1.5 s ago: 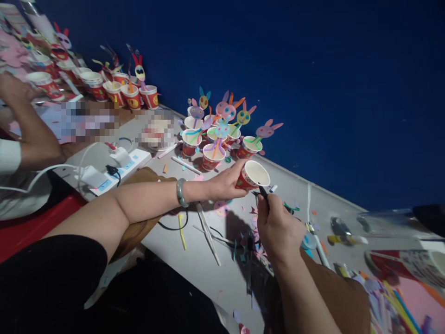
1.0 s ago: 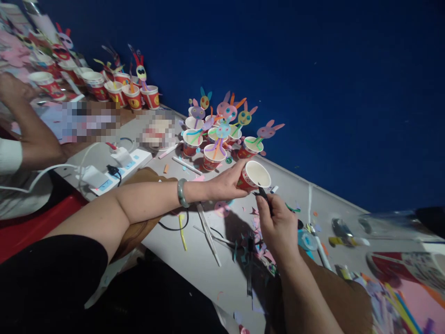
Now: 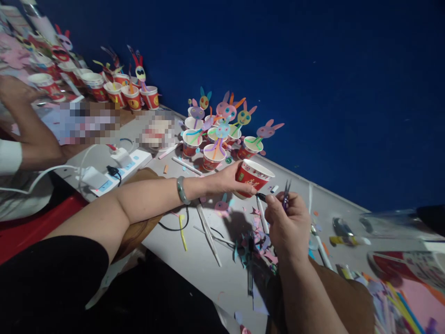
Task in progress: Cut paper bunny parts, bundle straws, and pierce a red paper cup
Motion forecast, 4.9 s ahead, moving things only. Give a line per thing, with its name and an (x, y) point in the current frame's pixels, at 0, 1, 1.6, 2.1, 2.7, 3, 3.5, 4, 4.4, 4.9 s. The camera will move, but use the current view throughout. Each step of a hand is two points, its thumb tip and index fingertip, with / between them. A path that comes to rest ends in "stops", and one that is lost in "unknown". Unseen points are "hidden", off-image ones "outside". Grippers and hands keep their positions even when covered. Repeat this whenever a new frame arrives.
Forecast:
small dark thread snips: (286, 198) (286, 196) (263, 219) (259, 221) (250, 221) (254, 221) (254, 221) (251, 222) (250, 221) (254, 220)
left hand: (262, 192)/(255, 171) (253, 204)/(258, 179) (252, 202)/(260, 176) (252, 202)/(259, 176) (250, 199)/(260, 173) (252, 202)/(261, 176) (252, 203)/(262, 175) (253, 199)/(262, 170) (252, 201)/(262, 173) (253, 204)/(263, 177)
right hand: (268, 194)/(274, 198) (265, 193)/(281, 182) (248, 207)/(258, 183) (245, 209)/(259, 181) (239, 211)/(252, 183) (240, 211)/(261, 183) (240, 210)/(261, 183) (237, 211)/(256, 182) (237, 210)/(255, 183) (242, 209)/(265, 182)

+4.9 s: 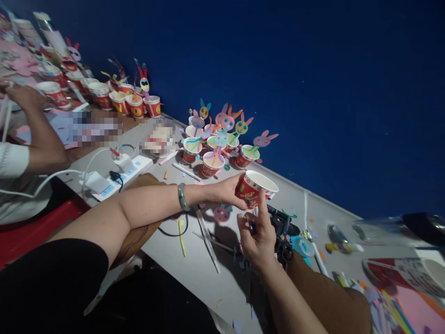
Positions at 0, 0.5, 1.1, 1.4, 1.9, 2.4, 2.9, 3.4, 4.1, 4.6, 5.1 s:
red paper cup: (256, 188) (253, 182) (256, 189) (254, 182) (255, 188) (257, 198) (258, 203) (250, 204) stops
small dark thread snips: (252, 226) (246, 225) (251, 226) (246, 226) (302, 219) (299, 204) (297, 203) (284, 201) stops
left hand: (250, 211)/(259, 184) (250, 205)/(259, 178) (250, 210)/(259, 186) (251, 204)/(259, 177) (250, 211)/(258, 185) (251, 218)/(262, 194) (254, 220)/(262, 201) (256, 199)/(258, 175) (254, 203)/(259, 175) (250, 207)/(261, 176) (249, 206)/(261, 176)
right hand: (240, 216)/(261, 189) (234, 216)/(251, 190) (239, 215)/(260, 189) (234, 216)/(252, 189) (282, 207)/(291, 190) (282, 200)/(275, 195) (284, 200)/(277, 206) (271, 199)/(269, 206) stops

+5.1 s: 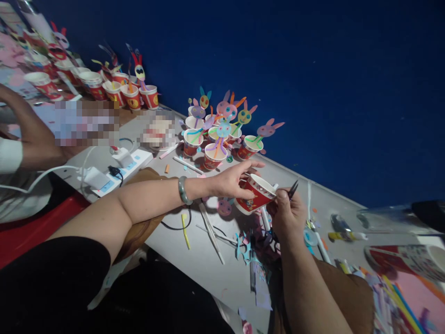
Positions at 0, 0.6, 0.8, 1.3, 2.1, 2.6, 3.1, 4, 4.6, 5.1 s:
red paper cup: (255, 194) (258, 192) (264, 187) (266, 184) (262, 184) (262, 191) (263, 187) stops
small dark thread snips: (292, 190) (296, 190) (303, 191) (302, 192) (327, 211) (308, 201) (301, 204) (281, 211) (282, 214) (279, 216)
left hand: (254, 198)/(266, 167) (254, 193)/(264, 166) (254, 185)/(265, 168) (261, 197)/(275, 181) (264, 193)/(261, 172) (261, 200)/(264, 180) (255, 206)/(264, 174) (257, 215)/(267, 177) (257, 214)/(267, 176) (259, 215)/(266, 173)
right hand: (279, 190)/(276, 196) (282, 189)/(279, 196) (291, 188)/(284, 196) (290, 187)/(281, 196) (302, 200)/(303, 187) (285, 194)/(283, 187) (278, 197)/(278, 192) (264, 203)/(270, 197) (267, 203)/(273, 197) (262, 206)/(269, 198)

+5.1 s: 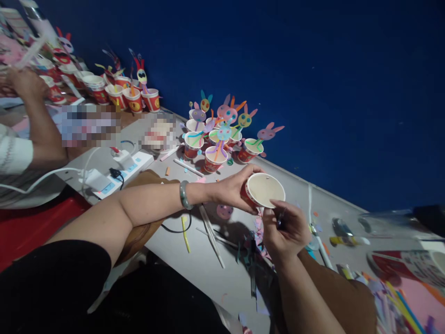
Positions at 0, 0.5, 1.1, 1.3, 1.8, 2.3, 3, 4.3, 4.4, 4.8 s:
small dark thread snips: (280, 220) (278, 223) (274, 220) (273, 219) (270, 220) (280, 221) (278, 219) (271, 212) stops
right hand: (263, 209)/(269, 202) (259, 210)/(270, 201) (258, 210)/(265, 206) (258, 210)/(263, 207) (255, 211)/(261, 208) (262, 210)/(271, 203) (260, 208)/(270, 199) (258, 205)/(261, 205) (257, 205)/(261, 205) (257, 205)/(262, 202)

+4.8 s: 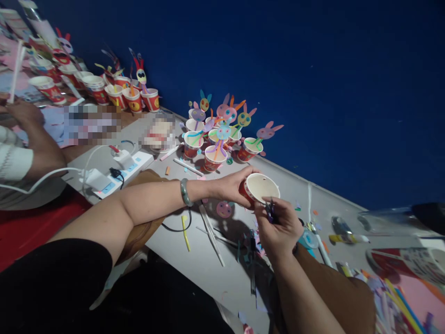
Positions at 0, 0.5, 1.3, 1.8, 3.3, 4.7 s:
red paper cup: (260, 190) (261, 188) (261, 188) (261, 190) (263, 186) (249, 195)
small dark thread snips: (270, 210) (262, 229) (268, 213) (268, 210) (269, 205) (270, 206)
left hand: (256, 211)/(263, 179) (261, 211)/(264, 174) (262, 209)/(261, 175) (260, 211)/(262, 177) (253, 202)/(270, 167) (253, 191)/(250, 190)
right hand: (256, 204)/(262, 200) (251, 215)/(252, 212) (255, 204)/(266, 192) (257, 203)/(259, 202) (257, 201)/(258, 200) (260, 203)/(265, 202)

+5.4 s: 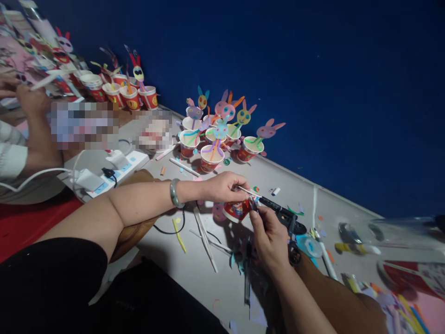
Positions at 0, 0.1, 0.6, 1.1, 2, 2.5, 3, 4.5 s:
red paper cup: (238, 204) (237, 206) (237, 205) (236, 205) (235, 205) (233, 204) (225, 205) (237, 204)
left hand: (250, 197)/(248, 197) (249, 197)/(247, 196) (248, 198)/(246, 197) (245, 196)/(244, 197) (243, 196)/(245, 194) (240, 195)/(244, 195) (240, 196)/(241, 198) (246, 195)/(246, 194)

